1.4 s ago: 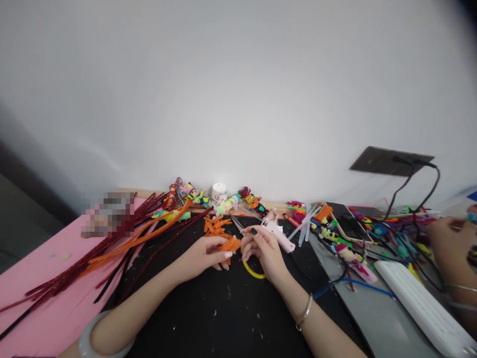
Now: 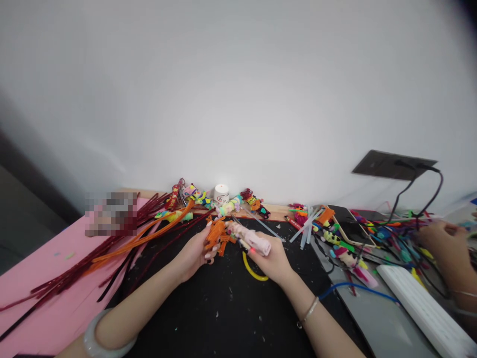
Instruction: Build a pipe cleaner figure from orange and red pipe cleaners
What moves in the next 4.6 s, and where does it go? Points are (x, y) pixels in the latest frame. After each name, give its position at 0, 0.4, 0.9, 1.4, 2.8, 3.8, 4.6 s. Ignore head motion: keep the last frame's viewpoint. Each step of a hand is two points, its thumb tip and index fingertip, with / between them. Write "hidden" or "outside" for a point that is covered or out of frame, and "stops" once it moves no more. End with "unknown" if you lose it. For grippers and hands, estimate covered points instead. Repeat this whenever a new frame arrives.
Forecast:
left hand: (213, 220)/(218, 241) (219, 224)/(218, 237) (221, 226)/(220, 232) stops
right hand: (250, 247)/(249, 248) (245, 255)/(250, 259) (245, 255)/(252, 258) (245, 255)/(244, 254) (248, 249)/(242, 246) (247, 254)/(242, 251) (250, 248)/(244, 247)

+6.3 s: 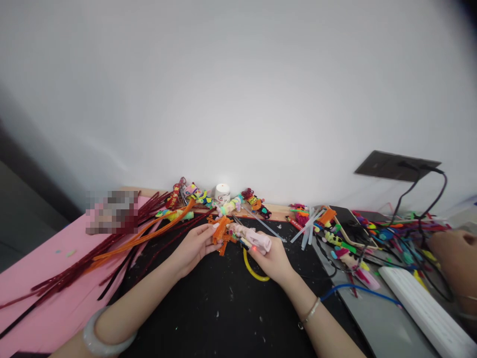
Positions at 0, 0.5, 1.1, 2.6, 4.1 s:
pink hot glue gun: (253, 238) (249, 243) (269, 219) (279, 231) (279, 231)
folded orange pipe cleaner piece: (221, 230) (220, 229) (221, 231) (233, 253) (231, 235)
left hand: (219, 226)/(221, 229) (220, 225)/(220, 229) (219, 226)/(222, 228) (231, 246)/(239, 251) (225, 235)/(227, 234)
right hand: (250, 248)/(251, 250) (248, 254)/(252, 257) (268, 229)/(270, 220) (237, 252)/(243, 254) (246, 244)/(248, 242)

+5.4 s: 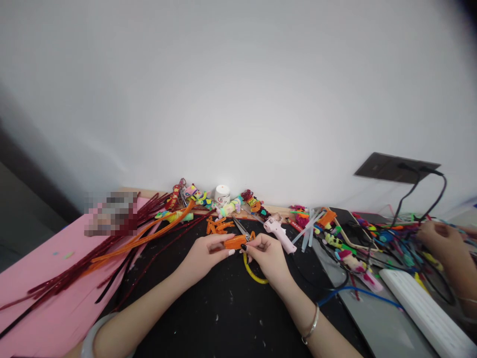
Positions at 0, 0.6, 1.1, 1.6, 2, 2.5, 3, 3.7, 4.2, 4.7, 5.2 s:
left hand: (233, 252)/(236, 237) (232, 250)/(236, 242) (231, 251)/(237, 242) (231, 248)/(235, 235) (232, 248)/(232, 246) (234, 248)/(231, 244) (234, 249)/(231, 246) (232, 247)/(230, 244) (215, 228)/(214, 226) (191, 229)/(193, 223) (191, 230)/(190, 235)
right hand: (242, 246)/(250, 249) (242, 252)/(241, 240) (242, 251)/(241, 240) (242, 250)/(242, 241) (242, 250)/(245, 245) (243, 250)/(244, 239) (242, 251)/(246, 249) (243, 250)/(245, 249) (252, 244)/(251, 235) (245, 253)/(242, 242) (246, 253)/(241, 242)

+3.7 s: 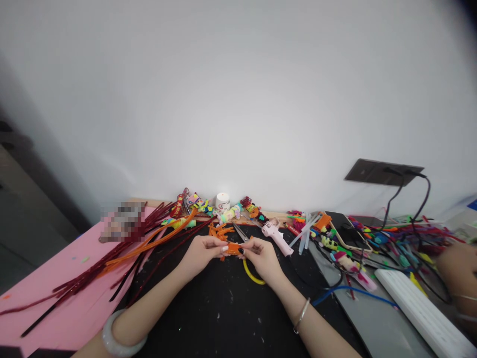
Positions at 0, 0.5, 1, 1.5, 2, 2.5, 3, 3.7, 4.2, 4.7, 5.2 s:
folded orange pipe cleaner piece: (233, 249) (239, 240) (231, 249) (231, 249) (232, 247) (230, 246) (226, 251) (228, 256) (217, 237) (224, 249) (228, 260)
dark red pipe cleaner: hidden hidden (198, 228) (197, 229) (196, 229) (216, 248) (220, 251) (217, 258) (245, 256) (284, 279) (313, 264)
left hand: (230, 248)/(229, 246) (215, 231)/(214, 230) (193, 234)/(196, 229) (194, 235)/(193, 239) (201, 226)/(198, 236) (227, 253)/(226, 243) (226, 260)/(223, 258) (229, 262)/(223, 264) (219, 241)/(214, 244) (225, 256)/(228, 246) (226, 248)/(232, 247)
right hand: (241, 252)/(243, 250) (249, 245)/(248, 237) (243, 254)/(240, 244) (244, 254)/(239, 244) (245, 253)/(240, 243) (241, 254)/(240, 243) (237, 259)/(235, 245) (240, 249)/(238, 249) (270, 226)/(271, 233) (262, 232)/(261, 228) (253, 241)/(249, 232)

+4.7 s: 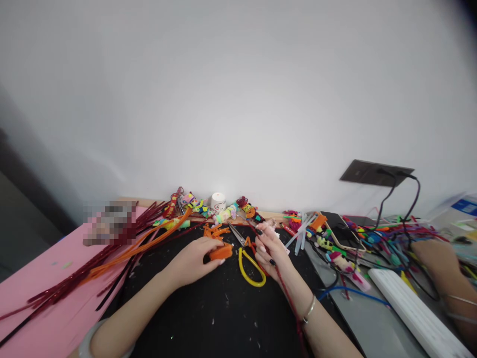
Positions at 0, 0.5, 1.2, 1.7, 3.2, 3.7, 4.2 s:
folded orange pipe cleaner piece: (221, 253) (227, 261) stops
dark red pipe cleaner: (282, 281) (312, 267) (296, 264) (290, 266) (282, 242) (290, 257) (292, 262)
left hand: (221, 258)/(224, 248) (222, 250)/(228, 249) (224, 240)/(225, 243) (224, 241)/(215, 254) (228, 255)/(228, 259) (225, 239)/(225, 250) (228, 244)/(219, 259)
right hand: (259, 233)/(258, 229) (250, 243)/(246, 234) (234, 252)/(232, 252) (237, 247)/(234, 263) (243, 242)/(239, 265) (237, 249)/(229, 265) (239, 247)/(236, 268)

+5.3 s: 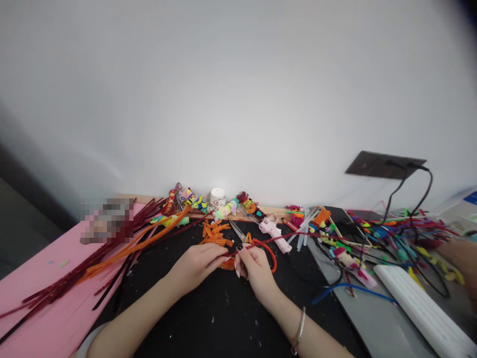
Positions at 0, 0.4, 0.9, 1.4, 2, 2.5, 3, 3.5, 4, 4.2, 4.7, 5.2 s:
dark red pipe cleaner: (283, 237) (291, 259) (288, 266) (287, 259) (272, 228) (279, 235) (280, 237) (274, 225) (271, 230) (274, 236) (247, 215) (266, 235)
left hand: (224, 257)/(231, 257) (224, 255)/(229, 252) (227, 243)/(225, 257) (227, 246)/(223, 259) (231, 266)/(230, 263) (224, 254)/(230, 252) (229, 257)/(232, 248) (233, 265)/(223, 278) (236, 276)/(229, 277) (231, 255)/(231, 249) (235, 279)/(223, 290) (234, 265)/(232, 265)
right hand: (237, 243)/(236, 269) (240, 244)/(242, 262) (235, 248)/(231, 262) (234, 249)/(234, 266) (236, 248)/(239, 270) (235, 247)/(234, 269) (240, 242)/(239, 265) (239, 246)/(249, 267) (238, 246)/(246, 267) (241, 240)/(239, 261) (228, 258)/(241, 278) (240, 242)/(246, 260)

